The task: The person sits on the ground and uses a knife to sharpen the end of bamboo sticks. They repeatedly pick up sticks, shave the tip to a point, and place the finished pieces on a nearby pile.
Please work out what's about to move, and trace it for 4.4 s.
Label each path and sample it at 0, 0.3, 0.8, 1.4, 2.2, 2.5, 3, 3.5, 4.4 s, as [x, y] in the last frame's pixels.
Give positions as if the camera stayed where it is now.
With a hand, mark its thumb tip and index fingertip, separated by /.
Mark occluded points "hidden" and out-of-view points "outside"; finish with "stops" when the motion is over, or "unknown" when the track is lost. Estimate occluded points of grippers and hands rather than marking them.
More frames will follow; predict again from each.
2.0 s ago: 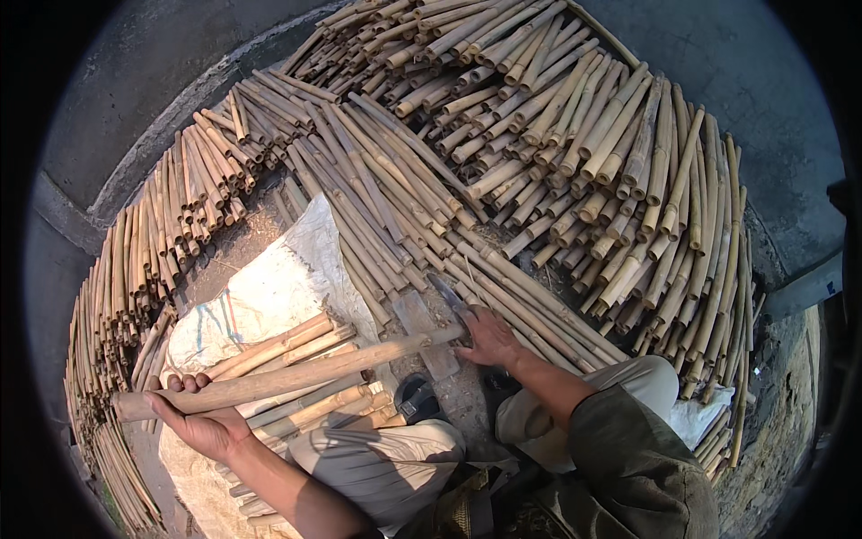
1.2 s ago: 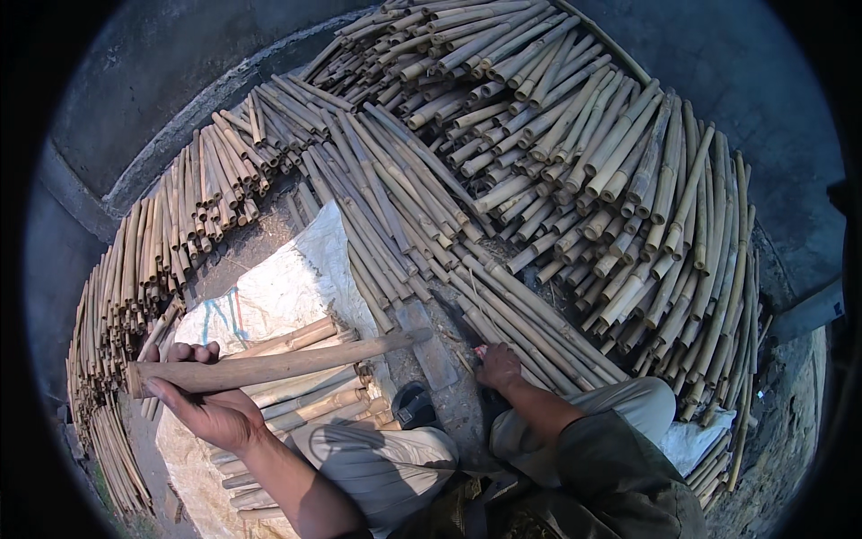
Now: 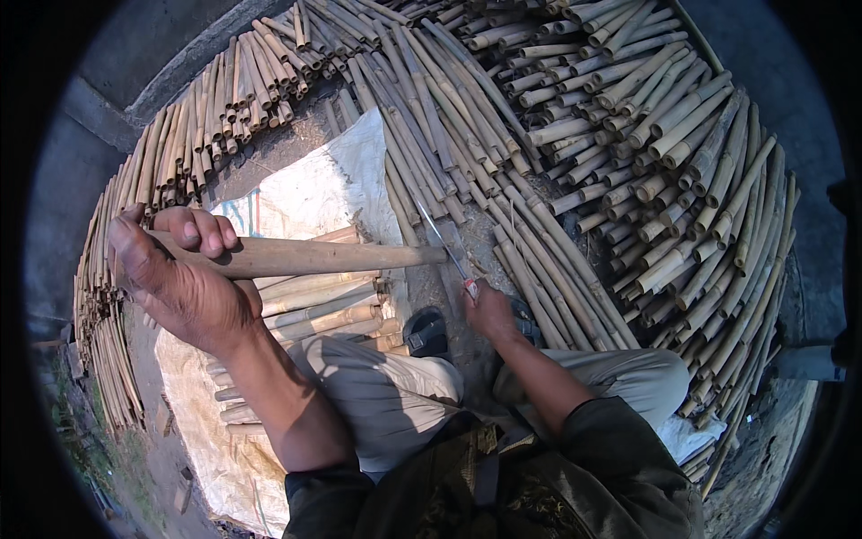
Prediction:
brown bamboo stick: [296, 257] [299, 264] [285, 286] [279, 290] [280, 286] [287, 293] [275, 295] [271, 294] [279, 305]
long knife with red handle: [451, 256] [455, 238] [444, 244] [447, 253] [430, 259] [435, 261] [462, 264] [449, 265] [428, 265]
left hand: [113, 232]/[151, 203] [108, 249]/[144, 212] [108, 340]/[131, 268] [103, 348]/[118, 258] [99, 327]/[118, 276] [105, 326]/[118, 283] [102, 345]/[120, 298] [101, 337]/[118, 300] [96, 351]/[115, 309]
right hand: [463, 288]/[470, 285] [468, 290]/[474, 285] [461, 290]/[467, 288] [468, 302]/[476, 299] [452, 302]/[459, 298] [450, 300]/[460, 298] [458, 302]/[467, 299] stops

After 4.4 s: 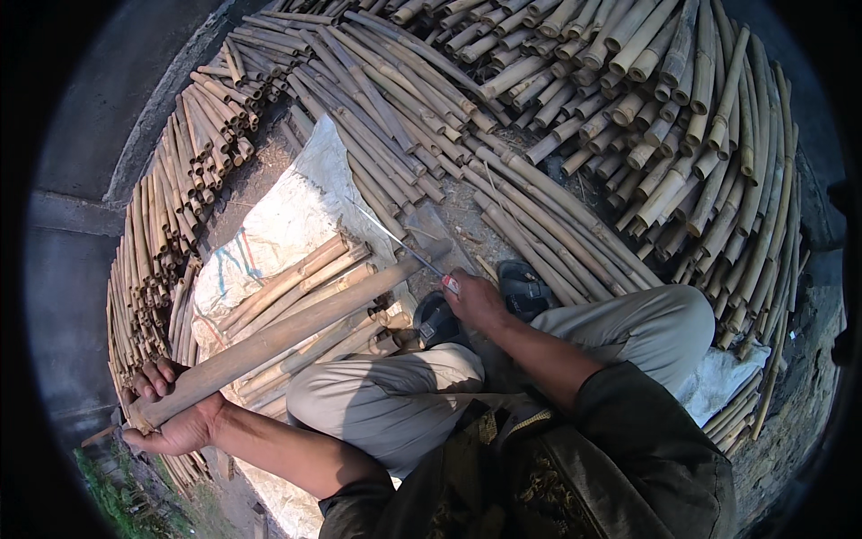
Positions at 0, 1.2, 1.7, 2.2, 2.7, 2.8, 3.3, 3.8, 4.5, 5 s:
brown bamboo stick: [285, 333] [273, 355] [303, 353] [297, 294] [291, 299] [291, 299] [291, 299] hidden hidden hidden
long knife with red handle: [415, 253] [455, 256] [449, 217] hidden hidden hidden [483, 242] stops
yellow bamboo stick: hidden hidden hidden hidden hidden hidden hidden outside outside [521, 28]
left hand: [128, 430]/[131, 391] [128, 433]/[135, 416] [147, 446]/[146, 429] [228, 293]/[202, 257] [320, 280]/[283, 238] [325, 282]/[289, 239] [291, 306]/[279, 268] [289, 276]/[281, 246] [295, 277]/[289, 250] [291, 292]/[281, 261]
right hand: [454, 285]/[462, 279] [475, 289]/[482, 278] [463, 255]/[454, 217] [390, 286]/[390, 262] [355, 294]/[350, 275] [357, 291]/[356, 273] [462, 68]/[477, 61] outside outside [529, 130]/[516, 129]

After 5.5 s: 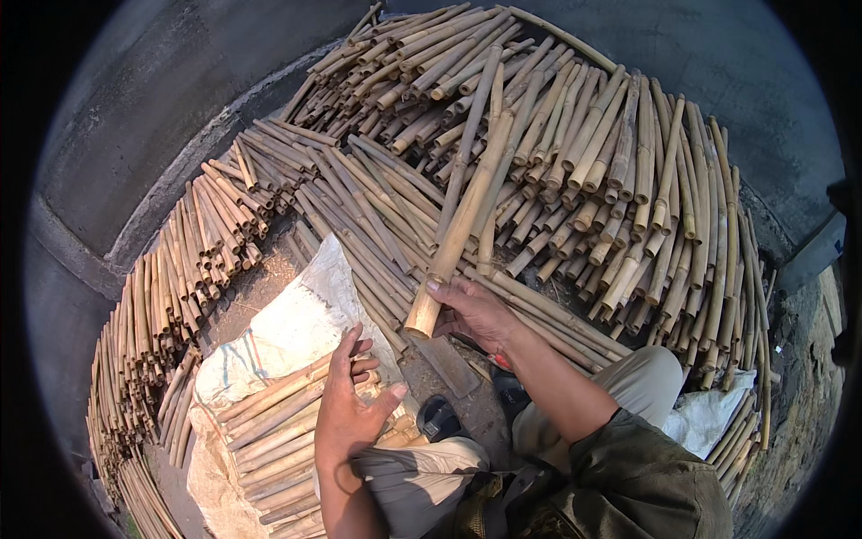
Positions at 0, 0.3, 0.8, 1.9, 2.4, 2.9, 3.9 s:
long knife with red handle: [482, 352] [476, 346] [467, 339] [367, 293] [428, 322] [444, 309] [371, 358]
yellow bamboo stick: [462, 222] [401, 259] [322, 344] [397, 344] [399, 346] [371, 342] [380, 370]
left hand: [395, 380]/[361, 336] [334, 346]/[336, 332] [204, 403]/[233, 379] [368, 360]/[333, 335] [382, 359]/[345, 338] [296, 348]/[273, 330] [276, 393]/[261, 361]
right hand: [436, 280]/[428, 293] [422, 315]/[416, 335] [501, 369]/[508, 355] [460, 407]/[462, 379] [460, 387]/[466, 378] [470, 367]/[477, 360] [444, 407]/[450, 395]

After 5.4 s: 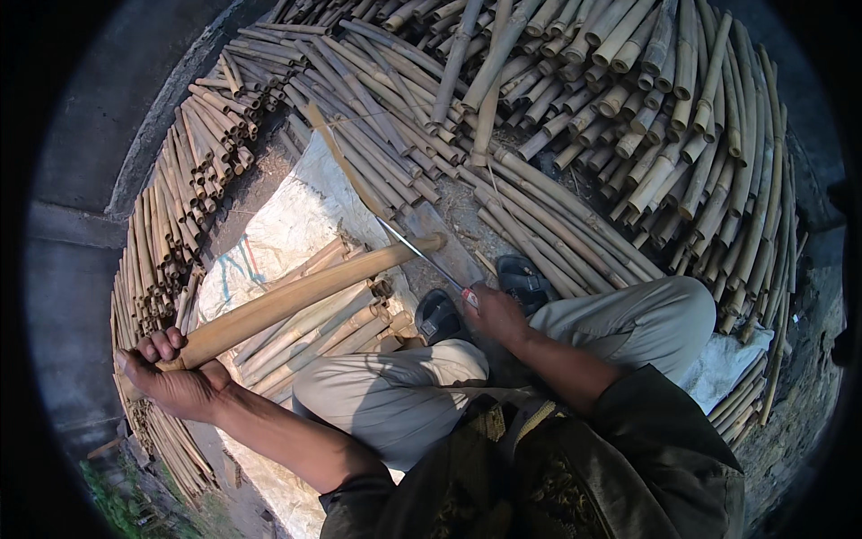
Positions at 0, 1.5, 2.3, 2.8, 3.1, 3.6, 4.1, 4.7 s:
long knife with red handle: [434, 265] [465, 260] [432, 270] [455, 255] [439, 255] [448, 246] [462, 249] [436, 264]
yellow bamboo stick: [296, 295] [295, 293] [295, 297] [288, 298] [280, 304] [268, 295] [270, 296] [294, 300]
left hand: [116, 351]/[145, 357] [134, 375]/[146, 354] [129, 364]/[147, 350] [127, 369]/[143, 355] [120, 356]/[138, 352] [110, 332]/[128, 327] [116, 338]/[137, 327] [129, 350]/[145, 344]
right hand: [469, 300]/[479, 296] [481, 297]/[491, 293] [469, 303]/[478, 294] [475, 295]/[485, 290] [471, 295]/[479, 289] [477, 288]/[488, 281] [481, 285]/[493, 281] [474, 295]/[484, 289]

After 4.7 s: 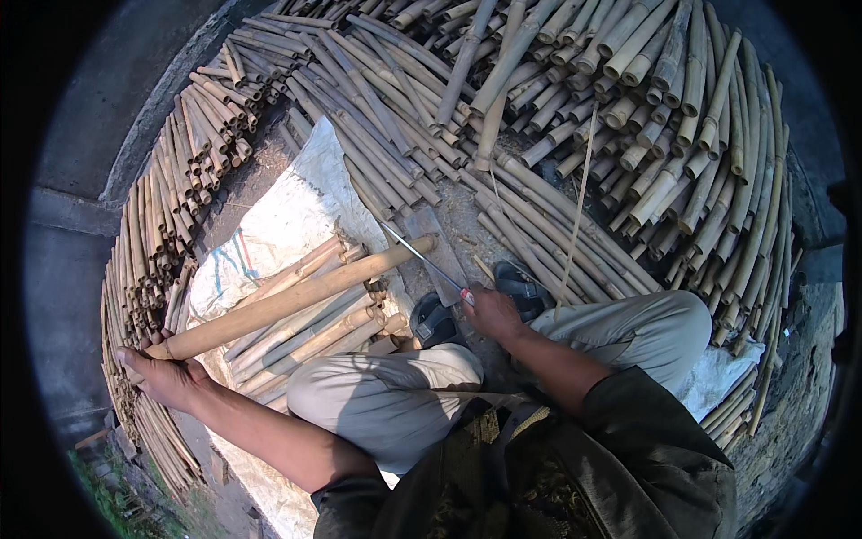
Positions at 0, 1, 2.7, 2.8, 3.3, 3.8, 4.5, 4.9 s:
long knife with red handle: [434, 267] [465, 266] [448, 263] [450, 255] [418, 268] [430, 266] [446, 262] [446, 262]
yellow bamboo stick: [290, 299] [300, 306] [276, 296] [259, 304] [107, 457] [196, 384] [212, 293] hidden
greenish bamboo stick: [515, 53] [515, 53] [515, 53] [515, 53] [515, 53] [515, 53] [515, 53] [508, 19]
left hand: [120, 347]/[136, 340] [122, 362]/[139, 348] [130, 363]/[140, 339] [132, 360]/[140, 343] [132, 421]/[137, 405] [322, 290]/[291, 229] [267, 296]/[258, 264] [282, 268]/[282, 237]
right hand: [471, 300]/[481, 294] [476, 296]/[486, 292] [476, 299]/[486, 291] [481, 292]/[492, 282] [420, 288]/[409, 261] [345, 292]/[331, 267] [475, 165]/[475, 176] [457, 92]/[458, 102]

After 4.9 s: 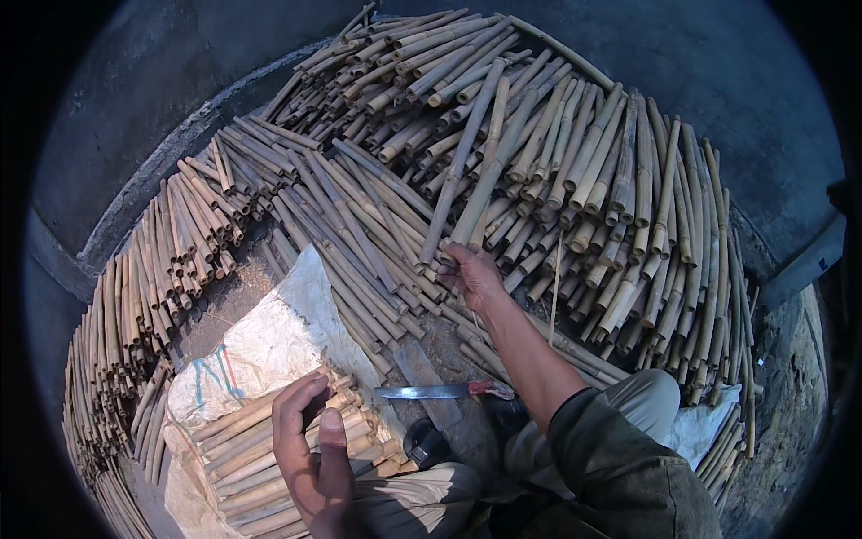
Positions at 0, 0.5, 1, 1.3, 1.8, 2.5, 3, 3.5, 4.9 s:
long knife with red handle: [447, 391] [447, 391] [437, 389] [435, 394] [475, 365] [431, 366] [424, 345] [419, 347] [444, 371]
greenish bamboo stick: [494, 168] [448, 259] [344, 327] [314, 379] [294, 434] [296, 434] [290, 431] [287, 433] [282, 430]
left hand: [328, 411]/[319, 381] [364, 387]/[346, 364] [206, 397]/[217, 381] [132, 466]/[142, 426] [99, 435]/[114, 411] [118, 430]/[144, 431] [120, 435]/[145, 445] [126, 433]/[147, 442] [127, 431]/[143, 438]
right hand: [447, 238]/[445, 245] [371, 360]/[360, 371] [474, 400]/[469, 380] [466, 399]/[463, 388] [493, 405]/[496, 398] [450, 399]/[455, 393] [448, 384]/[454, 382] [448, 383]/[456, 380] [459, 395]/[467, 393]

